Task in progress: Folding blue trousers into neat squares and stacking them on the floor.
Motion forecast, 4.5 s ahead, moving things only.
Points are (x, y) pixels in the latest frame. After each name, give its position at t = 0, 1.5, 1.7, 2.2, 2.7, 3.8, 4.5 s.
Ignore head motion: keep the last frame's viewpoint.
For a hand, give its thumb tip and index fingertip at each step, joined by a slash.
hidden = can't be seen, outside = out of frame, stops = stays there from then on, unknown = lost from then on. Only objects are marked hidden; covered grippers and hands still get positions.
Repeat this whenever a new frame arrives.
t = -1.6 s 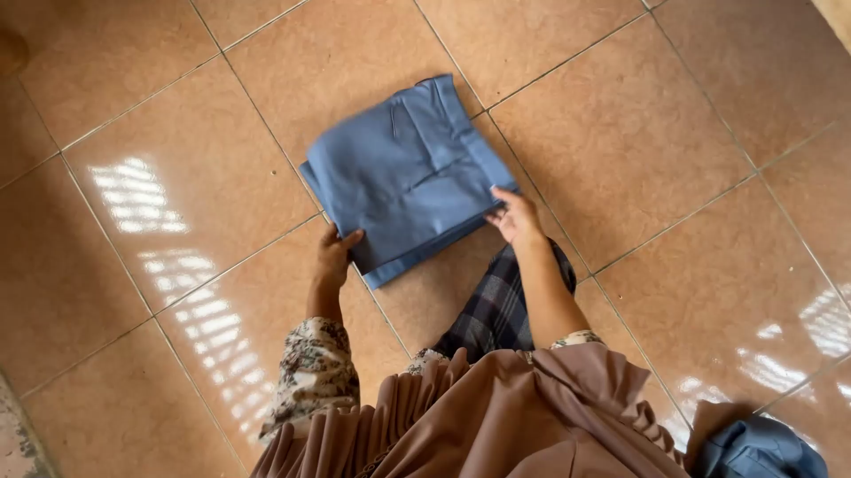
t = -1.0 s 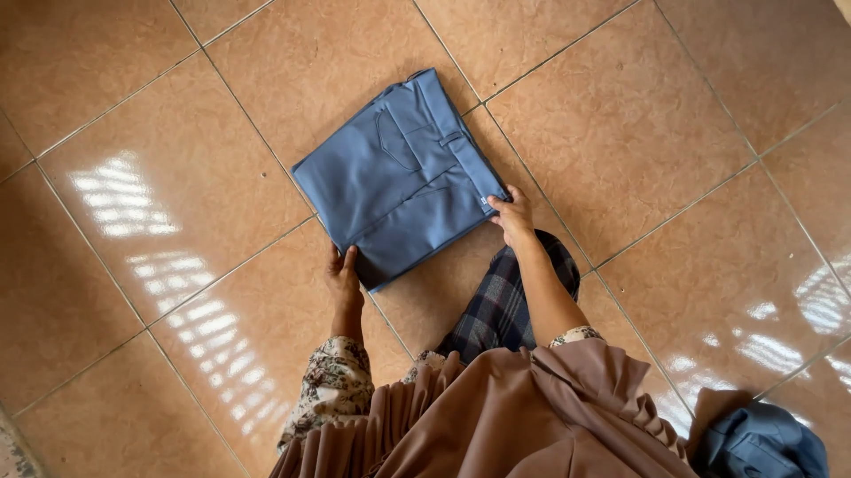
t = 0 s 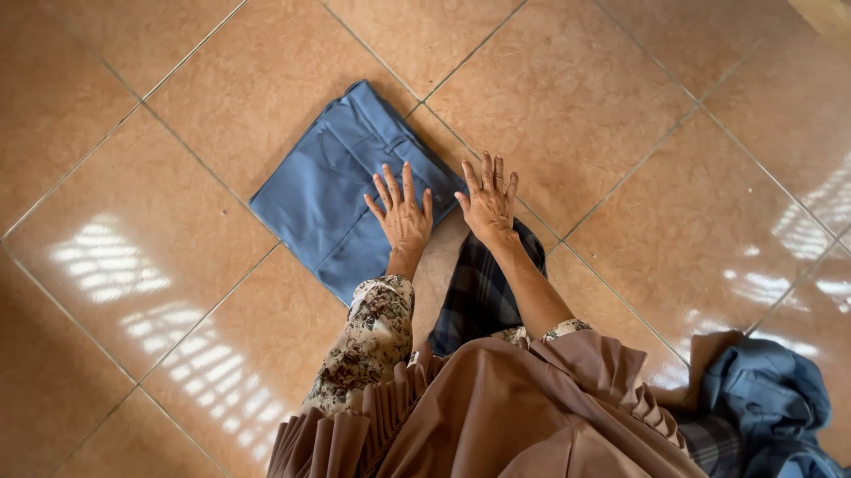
blue trousers: hidden outside outside outside outside outside (727, 366)
left hand: (427, 192)/(405, 165) (670, 251)/(675, 219) (720, 300)/(734, 269) (728, 475)/(772, 461) (754, 465)/(745, 448) (770, 366)/(763, 303) (655, 196)/(654, 167)
right hand: (457, 194)/(466, 162) (686, 286)/(721, 277) (730, 331)/(772, 330) outside outside (703, 348)/(712, 345) (656, 338)/(654, 322)

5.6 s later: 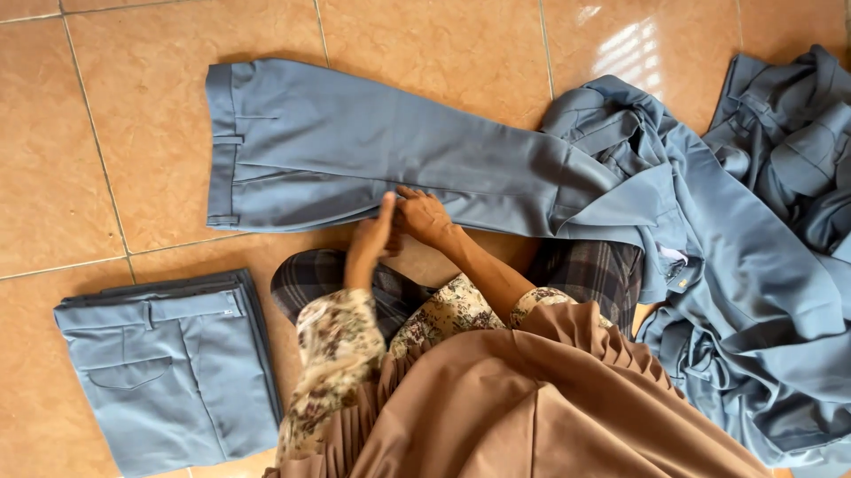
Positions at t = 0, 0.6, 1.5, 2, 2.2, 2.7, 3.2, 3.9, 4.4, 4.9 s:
blue trousers: (439, 166) (417, 154) (323, 168) (287, 136) (264, 116) (296, 158) (299, 158) (299, 160) (303, 169) (340, 175)
left hand: (387, 188)/(389, 222) (284, 182)/(301, 185) (361, 190)/(387, 211) (256, 133)/(282, 134) (208, 121)/(245, 112) (299, 201)/(273, 206) (334, 216)/(339, 208) (338, 219)/(337, 220) (362, 202)/(350, 174) (423, 198)/(410, 175)
right hand: (399, 214)/(395, 208) (469, 208)/(471, 212) (440, 206)/(443, 207) (468, 169)/(464, 171) (499, 128)/(479, 115) (504, 208)/(495, 199) (494, 184)/(500, 187) (495, 192)/(503, 189) (477, 192)/(496, 184) (542, 162)/(550, 143)

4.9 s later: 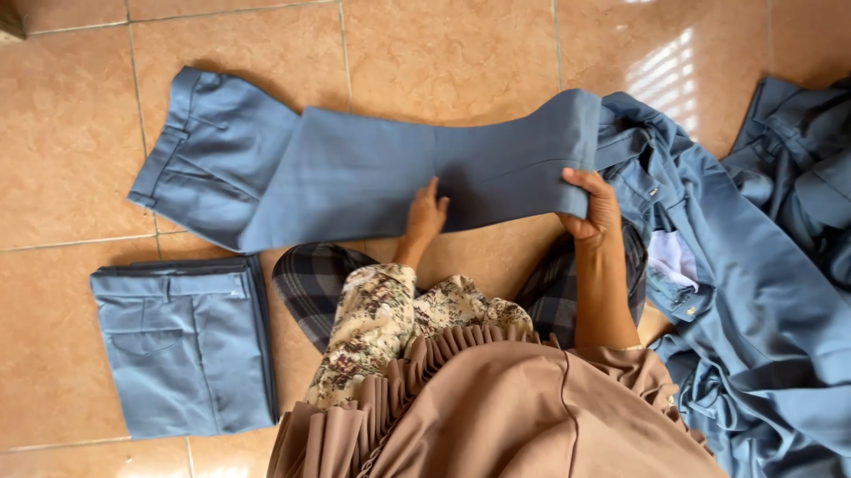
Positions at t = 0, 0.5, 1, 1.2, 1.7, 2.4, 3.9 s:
blue trousers: (366, 173) (391, 185) (372, 183) (370, 180) (373, 186) (367, 181) (448, 177)
left hand: (444, 202)/(434, 179) (534, 224)/(531, 207) (390, 195)/(374, 205) (388, 207)/(368, 194) (436, 217)/(422, 185) (410, 228)/(387, 200) (387, 205)/(376, 206)
right hand: (564, 177)/(575, 160) (545, 190)/(554, 161) (430, 206)/(440, 185) (476, 197)/(483, 180) (507, 182)/(523, 159) (518, 211)/(540, 194) (474, 223)/(481, 198)

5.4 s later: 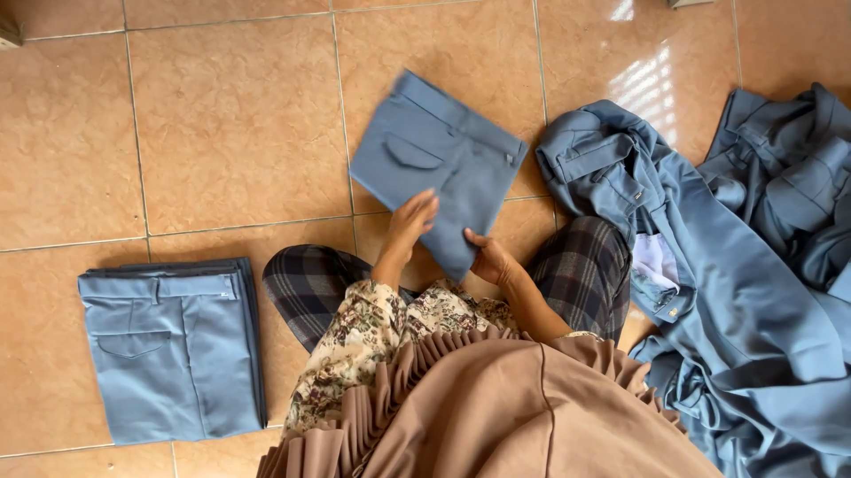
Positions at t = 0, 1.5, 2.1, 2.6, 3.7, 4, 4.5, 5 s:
blue trousers: (439, 166) (279, 220) (173, 368) (170, 381) (159, 355) stops
blue trousers: (718, 259) (718, 259) (718, 259) (718, 259) (718, 259) (718, 259) (736, 303) (760, 286)
left hand: (432, 200)/(426, 188) (245, 274)/(230, 266) (237, 426)/(221, 436) (220, 448)/(197, 466) (304, 209)/(275, 189) (412, 193)/(398, 167) (545, 218)/(547, 203) (603, 206)/(614, 186)
right hand: (465, 229)/(461, 232) (334, 144)/(338, 119) (254, 308)/(257, 277) (268, 301)/(258, 275) (329, 206)/(324, 171) (444, 196)/(458, 166) (603, 235)/(619, 220) (646, 279)/(663, 268)

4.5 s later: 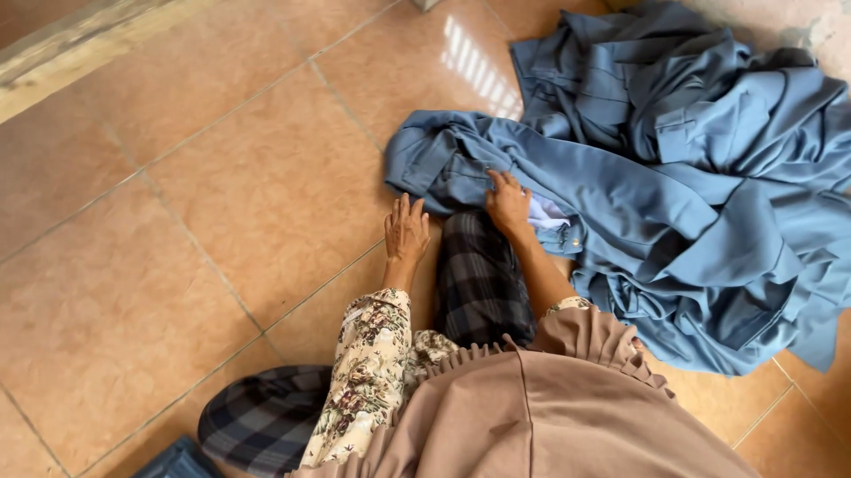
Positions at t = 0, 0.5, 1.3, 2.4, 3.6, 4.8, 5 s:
blue trousers: (598, 193) (614, 159) (567, 178) (466, 221) (442, 219) (341, 235) (326, 248)
left hand: (425, 214)/(420, 200) (470, 170)/(468, 149) (379, 202)/(375, 205) (313, 230)/(317, 238) (301, 259)/(323, 252) (190, 350)/(186, 373) (154, 396)/(151, 400)
right hand: (487, 193)/(491, 173) (547, 206)/(555, 187) (441, 149)/(441, 119) (380, 183)/(371, 164) (327, 267)/(319, 248) (364, 298)/(330, 284) (362, 300)/(333, 288)

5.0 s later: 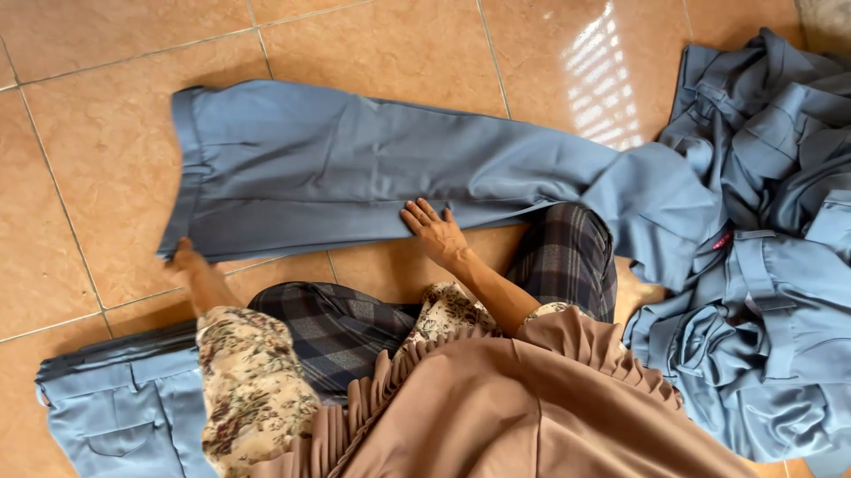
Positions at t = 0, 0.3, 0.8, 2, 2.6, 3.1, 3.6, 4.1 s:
blue trousers: (445, 166) (433, 170) (410, 165) (324, 189) (331, 190) (327, 193) (327, 196) (319, 190)
left hand: (185, 236)/(181, 238) (213, 239)/(184, 248) (343, 197)/(344, 217) (380, 238)/(358, 208) (377, 238)/(356, 210) (381, 235)/(352, 207) stops
right hand: (425, 235)/(402, 211) (411, 229)/(400, 216) (418, 220)/(410, 216) (471, 179)/(503, 151) (469, 152)/(486, 138) (526, 175)/(535, 162) (524, 138)/(528, 129) (510, 166)/(535, 159)

